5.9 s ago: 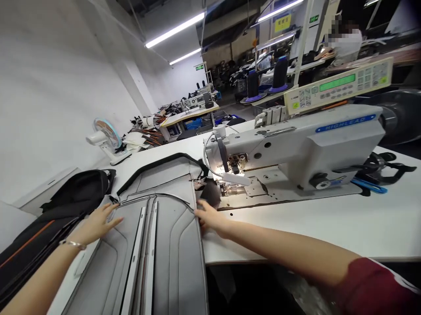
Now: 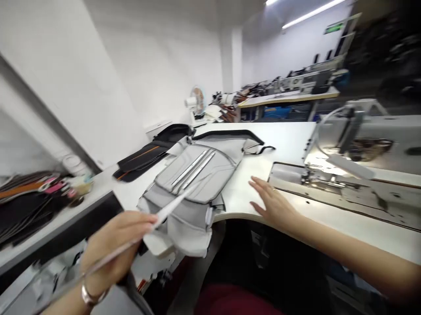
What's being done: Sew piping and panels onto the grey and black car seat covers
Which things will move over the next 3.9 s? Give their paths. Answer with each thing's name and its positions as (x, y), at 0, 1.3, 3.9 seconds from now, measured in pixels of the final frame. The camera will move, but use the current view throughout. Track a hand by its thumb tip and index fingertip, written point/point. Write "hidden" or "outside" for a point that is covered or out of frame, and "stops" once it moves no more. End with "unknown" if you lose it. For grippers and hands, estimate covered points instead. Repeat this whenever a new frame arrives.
grey car seat cover with black trim: (195, 173) (203, 162) (248, 158)
long white plastic strip: (138, 236) (245, 222) (273, 206)
left hand: (144, 228)/(151, 227) (234, 177)/(241, 169) (274, 174)/(278, 173)
right hand: (250, 197)/(247, 181) (245, 203)/(242, 196) (274, 192)/(278, 186)

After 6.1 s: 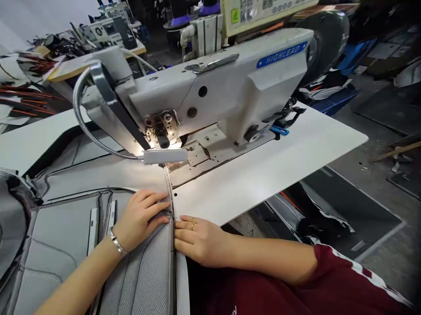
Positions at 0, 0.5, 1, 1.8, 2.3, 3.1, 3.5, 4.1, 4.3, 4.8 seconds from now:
grey car seat cover with black trim: (100, 234) (104, 225) (109, 218) (110, 219) (113, 244) (112, 246) (111, 248) (128, 276) (125, 270) (99, 244)
long white plastic strip: (182, 289) (181, 283) (181, 276) (181, 276) (183, 285) (187, 285) (186, 282) (204, 283) (205, 287) (206, 291)
left hand: (168, 212)/(171, 202) (169, 211)/(172, 205) (169, 211)/(172, 205) (168, 210)/(172, 205) (158, 177)/(165, 175) (151, 180)/(166, 178) (153, 179)/(165, 173) (160, 180)/(167, 173) (159, 178)/(167, 171) (165, 184)/(167, 178)
right hand: (177, 244)/(180, 244) (176, 242)/(182, 245) (177, 239)/(182, 243) (177, 239)/(182, 243) (175, 231)/(178, 242) (177, 238)/(183, 247) (178, 238)/(183, 246) (188, 230)/(194, 240) (187, 228)/(193, 237) (188, 232)/(194, 239)

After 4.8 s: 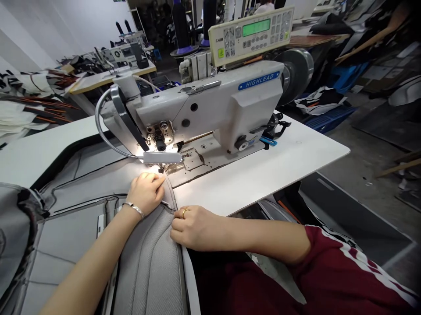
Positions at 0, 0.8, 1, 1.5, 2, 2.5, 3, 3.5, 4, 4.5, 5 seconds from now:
grey car seat cover with black trim: (99, 232) (106, 207) (108, 202) (109, 206) (107, 205) (106, 203) (109, 198) (110, 196) (114, 187) (116, 186) (116, 177)
long white plastic strip: (189, 282) (181, 247) (180, 242) (182, 255) (183, 259) (186, 270) (184, 266) (184, 263) (180, 263) (180, 265) (180, 255)
left hand: (161, 185)/(164, 181) (164, 193)/(166, 184) (164, 189)/(165, 180) (161, 190)/(161, 183) (164, 181)/(158, 182) (161, 178)/(158, 177) (162, 180)/(164, 177) (162, 181)/(165, 180) (165, 189)/(167, 183) (166, 209)/(172, 197) (166, 195)/(171, 189)
right hand: (178, 228)/(183, 235) (172, 215)/(177, 219) (172, 207)/(176, 212) (180, 225)/(188, 228) (180, 232)/(185, 235) (181, 243)/(189, 245) (182, 243)/(185, 244) (179, 238)/(185, 236) (177, 232)/(183, 232) (176, 229)/(178, 229) (178, 224)/(183, 229)

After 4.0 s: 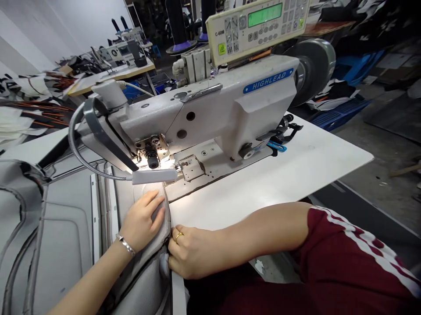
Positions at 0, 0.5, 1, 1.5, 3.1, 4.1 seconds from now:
grey car seat cover with black trim: (102, 208) (104, 206) (105, 196) (103, 194) (86, 180) (72, 189)
long white plastic strip: (178, 293) (178, 295) (178, 282) (177, 271) (165, 271) (167, 246)
left hand: (161, 205)/(164, 196) (162, 228)/(170, 213) (162, 212)/(168, 204) (157, 200)/(164, 195) (69, 239)/(83, 242) (138, 199)/(156, 188)
right hand: (174, 257)/(181, 256) (173, 254)/(176, 253) (175, 247)/(181, 252) (171, 243)/(176, 246) (124, 269)/(129, 257) (169, 227)/(172, 231)

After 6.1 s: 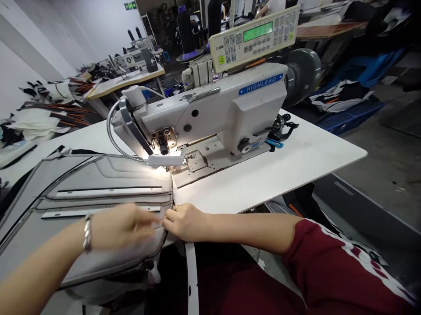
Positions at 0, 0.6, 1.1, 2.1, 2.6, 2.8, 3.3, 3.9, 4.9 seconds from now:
grey car seat cover with black trim: (89, 197) (97, 201) (103, 197) (95, 182) (97, 181) (103, 180) (104, 176) (88, 172) (91, 173)
long white plastic strip: (191, 258) (177, 257) (176, 241) (176, 229) (176, 236) (175, 234) (173, 227) (167, 238) (175, 234)
right hand: (169, 220)/(171, 224) (176, 226)/(182, 230) (175, 211)/(180, 216) (172, 207)/(171, 207) (175, 212)/(180, 217) (174, 210)/(180, 215) (174, 207)/(178, 212) (138, 226)/(144, 209) (175, 209)/(180, 214)

